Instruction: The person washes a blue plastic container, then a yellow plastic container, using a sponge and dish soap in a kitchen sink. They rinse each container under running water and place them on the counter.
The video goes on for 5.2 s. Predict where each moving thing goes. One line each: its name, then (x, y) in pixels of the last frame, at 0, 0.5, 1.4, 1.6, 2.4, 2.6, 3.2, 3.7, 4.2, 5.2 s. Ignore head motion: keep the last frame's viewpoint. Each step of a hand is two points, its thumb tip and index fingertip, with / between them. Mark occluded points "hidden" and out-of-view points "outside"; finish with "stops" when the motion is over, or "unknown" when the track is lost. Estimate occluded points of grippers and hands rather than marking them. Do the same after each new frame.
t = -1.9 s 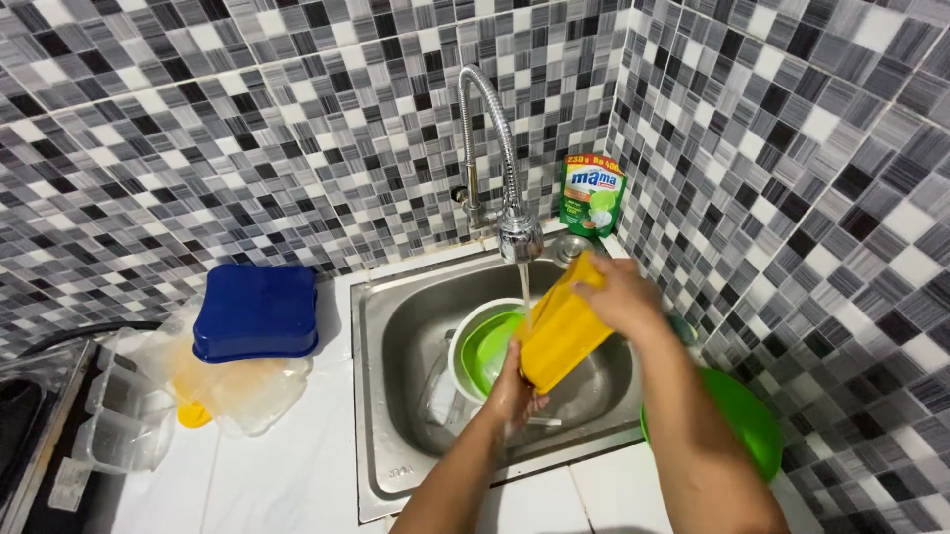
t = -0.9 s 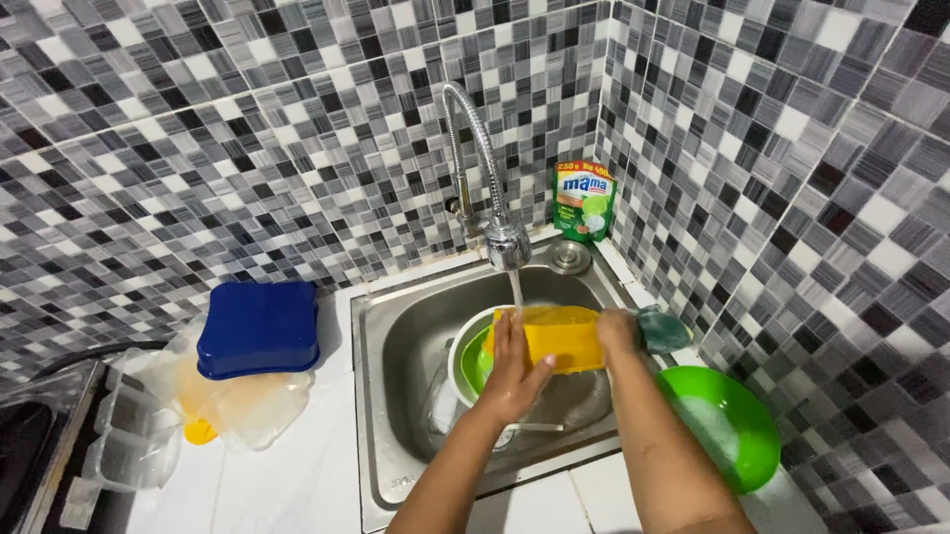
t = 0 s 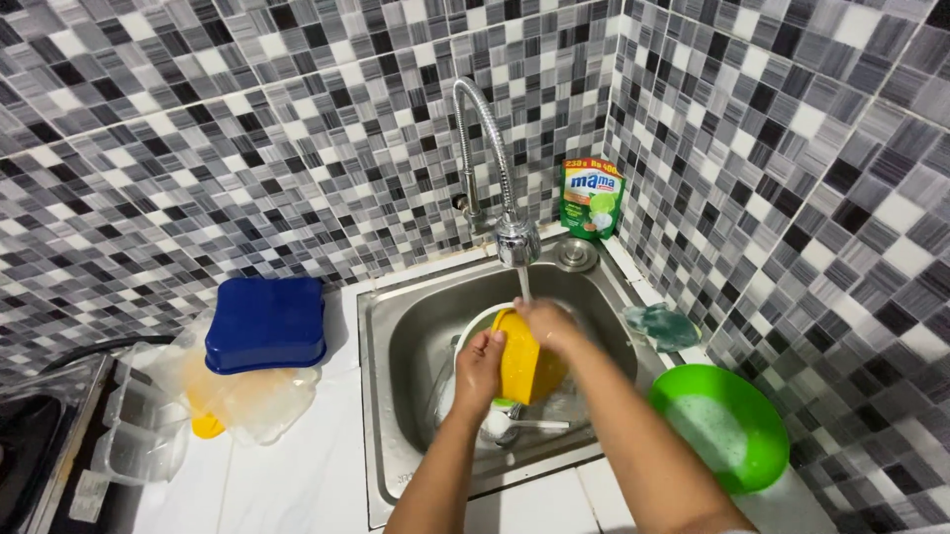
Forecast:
yellow plastic container: (525, 357) (496, 341) (501, 341) (509, 350) (516, 348) (506, 346) (512, 354) (477, 349) (481, 334) (337, 404)
left hand: (499, 333)/(511, 333) (421, 337)/(453, 331) (461, 369)/(471, 357) (478, 386)/(483, 364) (474, 385)/(477, 359) (462, 381)/(472, 364) (467, 387)/(465, 355) (427, 364)/(455, 354) (415, 381)/(447, 366) (401, 426)/(291, 415)
right hand: (517, 299)/(520, 316) (548, 286)/(543, 295) (560, 305)/(549, 292) (553, 300)/(557, 289) (512, 386)/(518, 385) (523, 286)/(535, 284) (511, 207)/(508, 206) (490, 362)/(502, 335) (521, 301)/(515, 307) (398, 370)/(390, 366)

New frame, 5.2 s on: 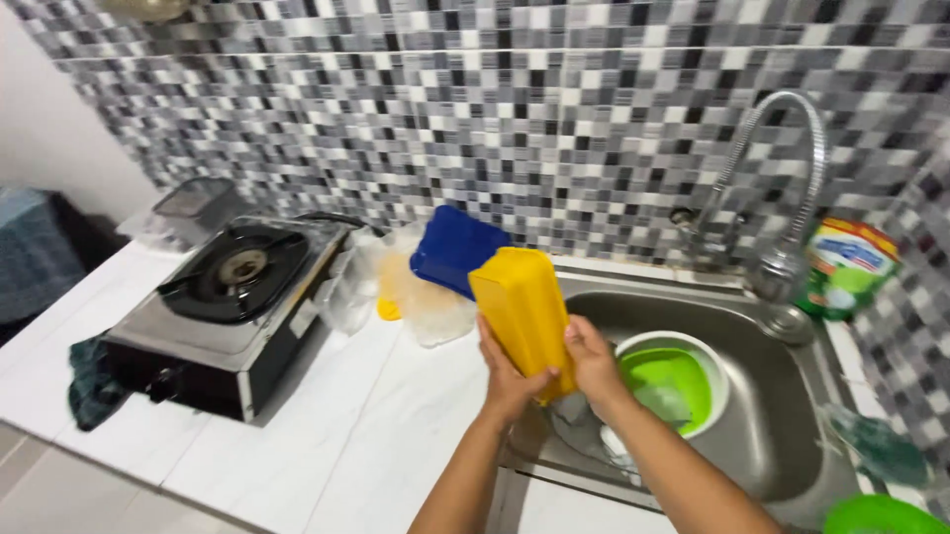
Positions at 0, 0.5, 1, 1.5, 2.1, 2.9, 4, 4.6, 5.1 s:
yellow plastic container: (524, 322) (384, 284) (383, 286) (413, 286) stops
small clear plastic container: (663, 403) (663, 403) (663, 403) (657, 406) (664, 378) (640, 403) (640, 400) (643, 387) (641, 405)
green dish sponge: (879, 446) (879, 446) (879, 446) (879, 446) (911, 449) (654, 403) (645, 410) (660, 384) (656, 405)
left hand: (555, 371)/(474, 317) (410, 309)/(345, 290) (462, 303)/(429, 264) (656, 419)/(643, 376) (652, 376)/(636, 350) (620, 370)/(638, 373) (619, 372)/(626, 367) (613, 366)/(635, 364) (632, 379)/(634, 371)
right hand: (568, 325)/(559, 319) (544, 378)/(545, 364) (575, 404)/(576, 385) (676, 391)/(682, 387) (809, 399)/(823, 385) (642, 405)/(639, 398) (630, 432)/(624, 407) (648, 417)/(645, 396) (630, 420)/(636, 394)

